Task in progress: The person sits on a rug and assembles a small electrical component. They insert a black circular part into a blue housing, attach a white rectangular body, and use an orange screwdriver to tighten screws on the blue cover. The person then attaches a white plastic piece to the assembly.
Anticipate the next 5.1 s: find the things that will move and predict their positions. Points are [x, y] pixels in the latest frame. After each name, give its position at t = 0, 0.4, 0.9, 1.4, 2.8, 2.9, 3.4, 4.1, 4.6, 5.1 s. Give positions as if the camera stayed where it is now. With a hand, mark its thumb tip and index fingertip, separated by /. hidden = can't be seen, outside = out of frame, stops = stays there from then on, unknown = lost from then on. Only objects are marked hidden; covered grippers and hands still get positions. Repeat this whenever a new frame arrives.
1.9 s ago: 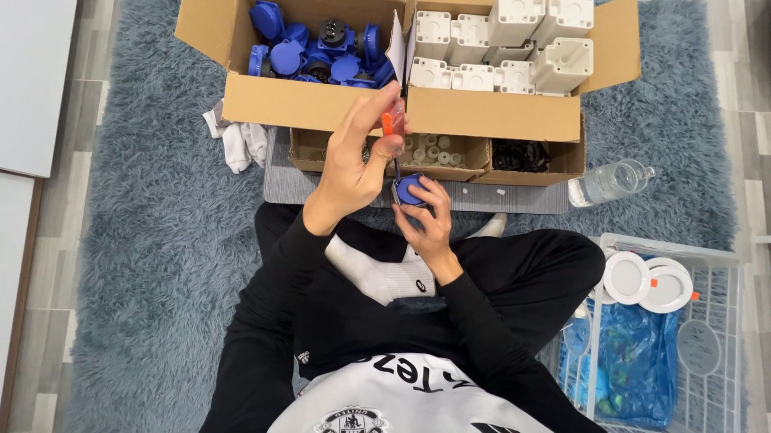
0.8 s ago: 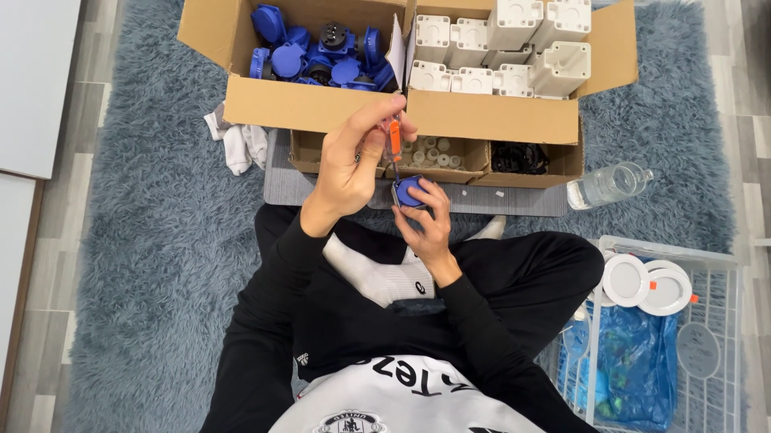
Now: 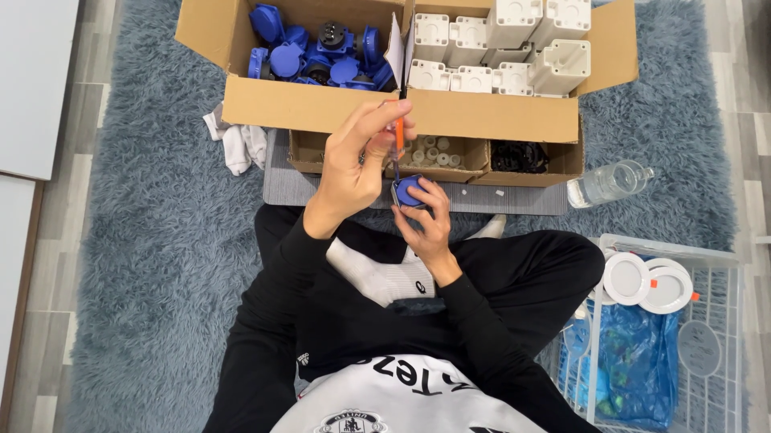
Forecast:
orange-handled screwdriver: [396, 140] [395, 137] [395, 136] [391, 137] [398, 138] [397, 138] [395, 137] [396, 139] [402, 141] [369, 232]
left hand: [398, 137]/[412, 101] [410, 141]/[408, 101] [407, 137]/[405, 94] [405, 137]/[402, 93] [404, 138]/[405, 96] [413, 139]/[404, 93] [410, 141]/[397, 92] [391, 139]/[402, 96] [422, 149]/[420, 95] [388, 233]/[405, 205]

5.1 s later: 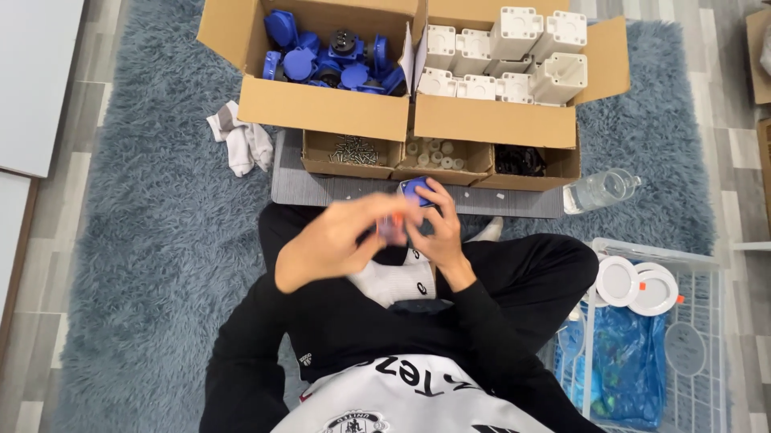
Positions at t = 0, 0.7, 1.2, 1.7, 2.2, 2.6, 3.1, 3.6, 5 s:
orange-handled screwdriver: [392, 226] [402, 294] stops
blue socket with white rectangular body: [417, 194] [420, 198] [434, 228] [413, 261] stops
left hand: [397, 231]/[416, 203] [409, 294]/[415, 303] [395, 320]/[415, 302] [393, 251]/[408, 244] [406, 261]/[407, 234] [408, 264]/[412, 241] [402, 256]/[404, 231] [415, 281]/[411, 244] [409, 280]/[410, 242]
right hand: [405, 211]/[414, 213] [402, 212]/[431, 186] [423, 242]/[440, 210] [409, 277]/[417, 251] [415, 278]/[425, 236] [409, 283]/[420, 237] [416, 281]/[425, 239] [426, 274]/[425, 238] [421, 269]/[423, 235]

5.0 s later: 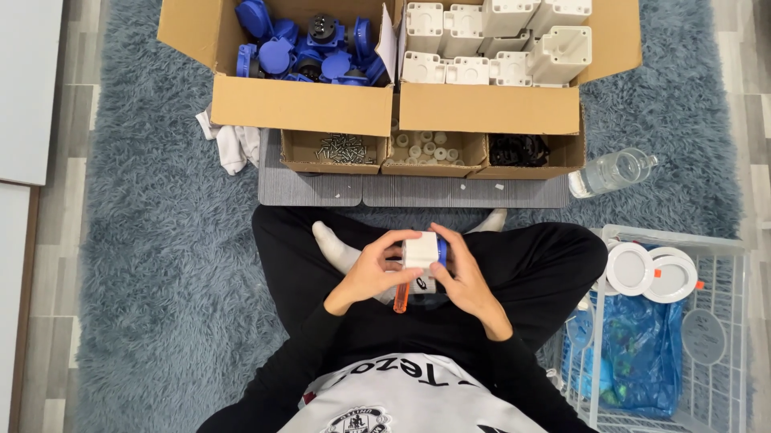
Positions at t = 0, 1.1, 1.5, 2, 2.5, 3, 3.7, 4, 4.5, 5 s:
blue socket with white rectangular body: [424, 250] [421, 255] [417, 259] [420, 259] [417, 259] [422, 259] [418, 262] [424, 261] [419, 263] [433, 269]
left hand: [419, 274]/[419, 235] [422, 280]/[425, 247] [406, 258]/[417, 240] [418, 287]/[419, 237] [407, 254]/[414, 241] [419, 283]/[422, 250] [410, 265]/[416, 243] [417, 289]/[424, 252] [401, 261]/[409, 243] [428, 291]/[430, 261]
right hand: [431, 263]/[433, 226] [431, 261]/[430, 229] [417, 282]/[424, 242] [444, 249]/[433, 231] [420, 278]/[426, 238] [430, 260]/[427, 237] [418, 281]/[422, 254] [448, 251]/[432, 234] [419, 286]/[425, 242] [446, 275]/[440, 248]

